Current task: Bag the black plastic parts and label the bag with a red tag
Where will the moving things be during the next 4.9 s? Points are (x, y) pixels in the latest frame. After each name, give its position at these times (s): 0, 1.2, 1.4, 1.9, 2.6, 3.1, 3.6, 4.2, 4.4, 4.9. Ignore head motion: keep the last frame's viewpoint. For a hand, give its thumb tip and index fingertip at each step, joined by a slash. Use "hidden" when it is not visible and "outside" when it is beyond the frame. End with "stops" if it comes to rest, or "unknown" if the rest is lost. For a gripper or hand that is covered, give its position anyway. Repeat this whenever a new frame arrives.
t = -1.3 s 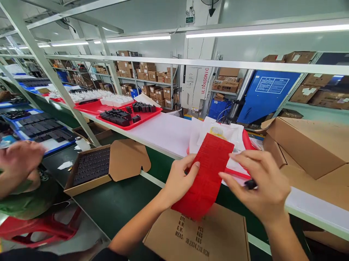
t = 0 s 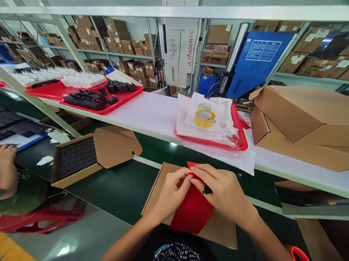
red label sheet: (193, 207) (204, 215) (205, 216) (204, 218) stops
black pen: (207, 190) (232, 200) (222, 196) (214, 198) (217, 198) stops
left hand: (192, 176)/(197, 179) (198, 209)/(196, 196) (199, 211)/(197, 197) stops
right hand: (196, 179)/(190, 175) (252, 193)/(239, 194) (230, 185)/(224, 183) (204, 186)/(206, 188) (204, 190)/(208, 198) stops

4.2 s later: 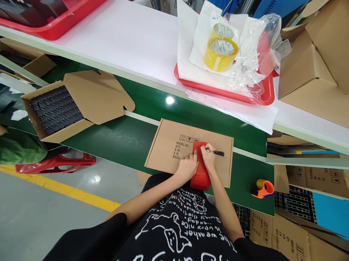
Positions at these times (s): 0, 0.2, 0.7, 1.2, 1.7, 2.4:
red label sheet: (200, 167) (200, 168) (201, 168) (201, 165) (195, 161) (209, 170)
black pen: (215, 152) (215, 152) (217, 152) (220, 158) (231, 125) (254, 77)
left hand: (197, 162)/(195, 151) (197, 162)/(195, 151) (197, 162)/(195, 151) (195, 161)/(195, 152) (191, 153)/(189, 144) (203, 161)/(210, 151)
right hand: (203, 147)/(207, 152) (204, 147)/(207, 152) (204, 147)/(208, 152) (220, 151)/(218, 151) (238, 118)/(234, 116) (212, 153)/(211, 150)

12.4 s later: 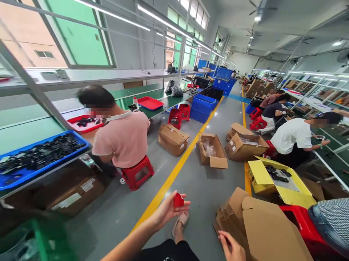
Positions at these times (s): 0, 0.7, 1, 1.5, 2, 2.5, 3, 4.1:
small red tag: (178, 201) (208, 114) (210, 101) (208, 84) (195, 84) (183, 88) (175, 91) hidden
left hand: (178, 191)/(186, 197) (206, 112)/(210, 115) (211, 100)/(213, 101) (208, 84)/(209, 85) (196, 83)/(196, 85) (183, 91)/(182, 94) (185, 94)/(184, 96) (177, 93)/(176, 96)

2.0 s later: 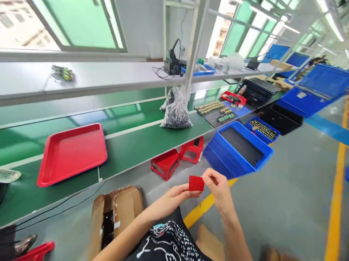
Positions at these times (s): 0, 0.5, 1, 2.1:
small red tag: (196, 183) (189, 123) (178, 118) hidden
left hand: (193, 194)/(201, 191) (167, 150)/(166, 153) (176, 154)/(175, 158) (159, 141)/(158, 145)
right hand: (203, 176)/(204, 186) (188, 124)/(190, 123) (178, 118)/(180, 115) (176, 117)/(176, 115)

